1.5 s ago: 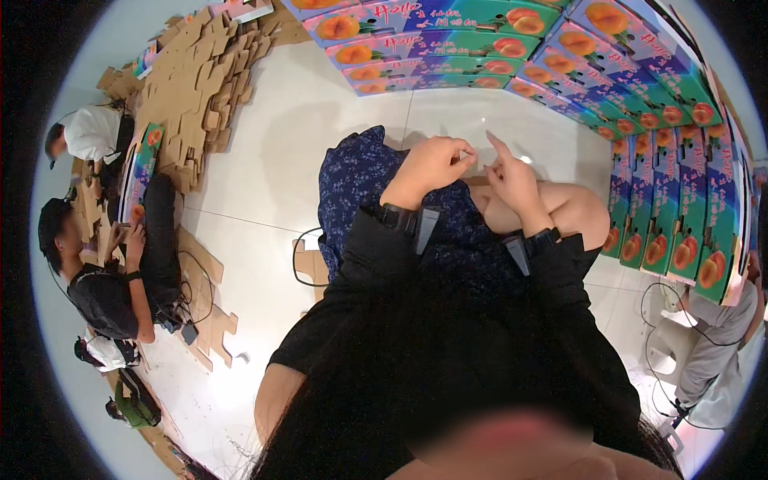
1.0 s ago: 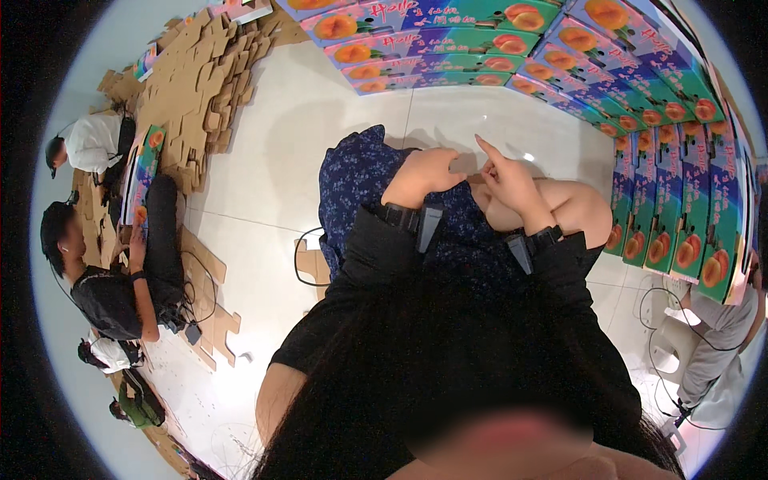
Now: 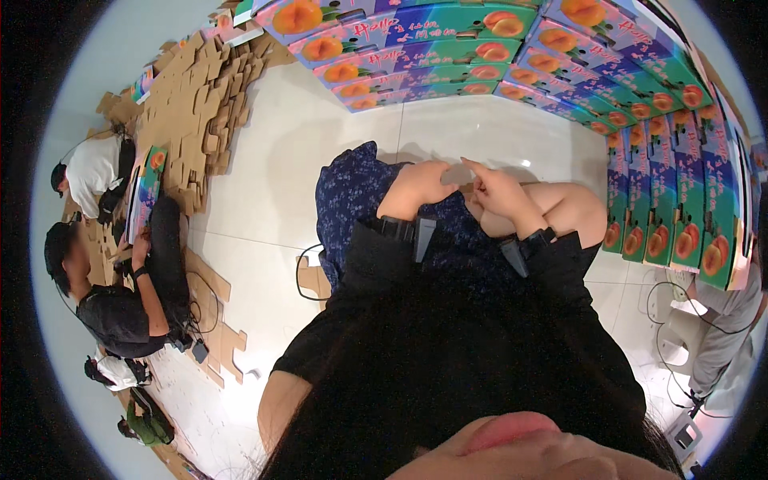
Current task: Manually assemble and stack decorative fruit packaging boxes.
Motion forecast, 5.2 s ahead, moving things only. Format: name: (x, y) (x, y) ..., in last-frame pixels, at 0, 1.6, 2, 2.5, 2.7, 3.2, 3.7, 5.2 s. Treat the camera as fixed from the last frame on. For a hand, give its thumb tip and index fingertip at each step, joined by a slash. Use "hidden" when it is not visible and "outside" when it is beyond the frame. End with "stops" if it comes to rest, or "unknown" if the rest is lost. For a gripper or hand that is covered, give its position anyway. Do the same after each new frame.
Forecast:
left hand: (454, 188)/(448, 167) (463, 186)/(453, 171) (466, 190)/(456, 173) (470, 195)/(458, 180) (469, 196)/(458, 181) (469, 194)/(457, 181) (469, 192)/(459, 173) (382, 137)/(382, 120)
right hand: (480, 188)/(464, 159) (502, 30)/outside outside outside outside outside outside (513, 125)/(498, 84)

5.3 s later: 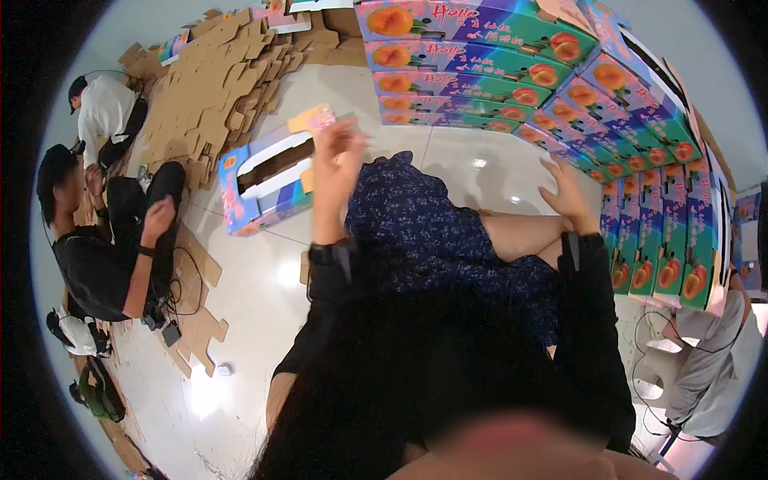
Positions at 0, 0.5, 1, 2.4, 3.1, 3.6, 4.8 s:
peach gift box with blue and yellow-orange end flaps: (278, 172) (285, 164) (289, 168) (387, 167) (531, 178) (553, 169) (605, 175)
left hand: (361, 141)/(354, 121) (326, 190)/(304, 153) (339, 185)/(315, 152) (474, 224)/(431, 154) (425, 249)/(328, 186) (422, 233)/(423, 186) (361, 186)/(421, 135)
right hand: (543, 189)/(543, 160) (547, 200)/(548, 192) (545, 204)/(546, 198) (461, 220)/(455, 177) (598, 228)/(589, 184) (617, 251)/(603, 214) (651, 317)/(655, 292)

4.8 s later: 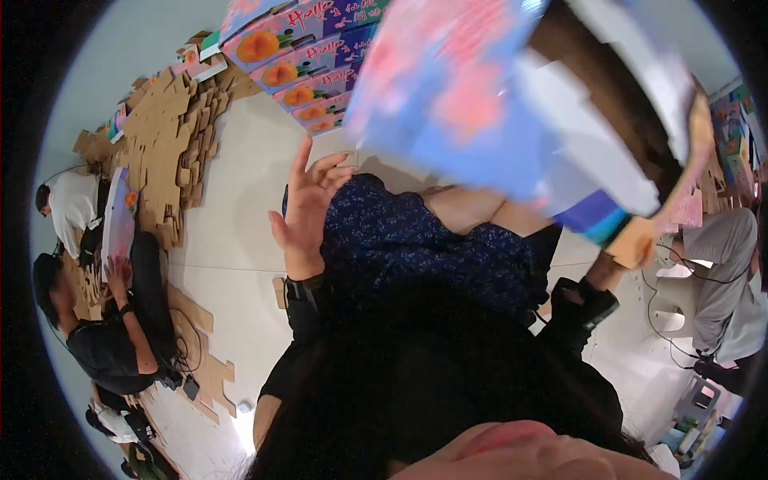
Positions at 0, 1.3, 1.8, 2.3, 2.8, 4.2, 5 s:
peach gift box with blue and yellow-orange end flaps: (552, 114) (691, 147) (686, 144) stops
left hand: (261, 214)/(316, 142) (272, 201)/(318, 166) (273, 194)/(317, 166) (290, 189)/(321, 163) (290, 186)/(320, 161) (294, 188)/(322, 160) (301, 183)/(323, 162)
right hand: (648, 253)/(645, 225) (715, 212)/(706, 193) (713, 209)/(713, 199) (598, 43)/(627, 16) (543, 18)/outside (542, 41)/outside (495, 85)/(509, 64)

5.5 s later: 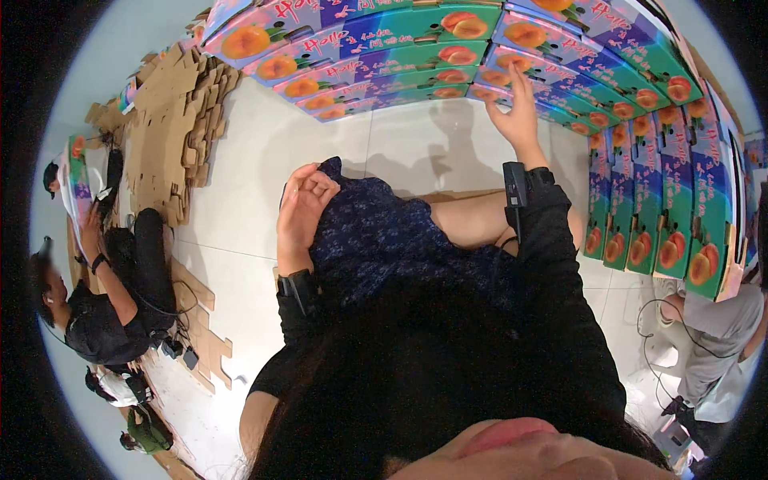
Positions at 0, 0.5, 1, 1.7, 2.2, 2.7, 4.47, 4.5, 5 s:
left hand: (293, 192)/(317, 163) (294, 190)/(317, 161) (310, 186)/(327, 164) (312, 183)/(323, 165) (327, 184)/(334, 168) (384, 215)/(376, 190) (438, 236)/(429, 216) (438, 236)/(430, 216) (444, 230)/(434, 212)
right hand: (490, 100)/(511, 65) (480, 103)/(502, 63) (492, 98)/(503, 65) (529, 120)/(522, 113) (546, 147)/(538, 142) (554, 148)/(550, 147) (548, 147)/(543, 143) (547, 146)/(541, 141) outside

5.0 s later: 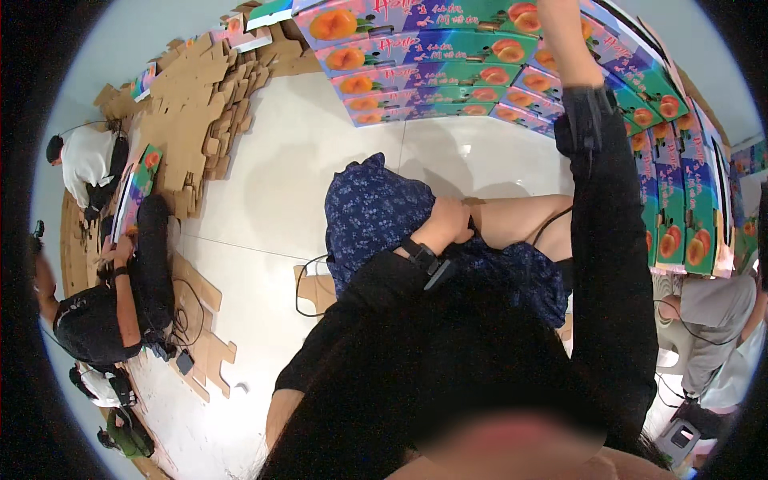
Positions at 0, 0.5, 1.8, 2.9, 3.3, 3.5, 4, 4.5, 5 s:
left hand: (470, 233)/(459, 217) (472, 241)/(465, 220) (463, 242)/(455, 219) (454, 234)/(453, 209) (432, 241)/(444, 214) (436, 237)/(441, 216) (454, 261)/(453, 242) (437, 238)/(434, 215) (456, 243)/(454, 221)
right hand: outside outside (488, 137)/(497, 143) (470, 176)/(470, 169) (467, 191)/(470, 180) (465, 200)/(472, 194) (470, 190)/(476, 186) (489, 169)/(480, 160) (533, 132)/(534, 124)

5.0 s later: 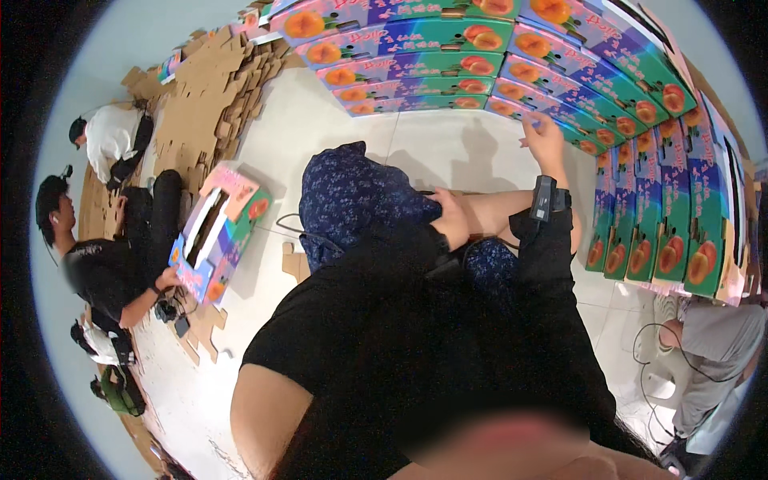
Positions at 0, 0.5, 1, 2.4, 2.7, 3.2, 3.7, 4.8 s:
peach gift box with blue and salmon-pink end flaps: (218, 233) (218, 233) (263, 144) (286, 162) (267, 151) (246, 141) (302, 143) (360, 131)
left hand: (439, 233)/(440, 211) (308, 163)/(299, 146) (260, 177)/(239, 170) (307, 195)/(280, 176) (294, 183)/(264, 164) (280, 192)/(237, 185) (317, 203)/(300, 186) (209, 192)/(225, 161)
right hand: (525, 122)/(528, 116) (519, 133)/(520, 132) (523, 166)/(524, 161) (514, 175)/(517, 173) (512, 176)/(514, 174) (502, 168)/(506, 162) (430, 189)/(423, 136) (462, 203)/(464, 182)

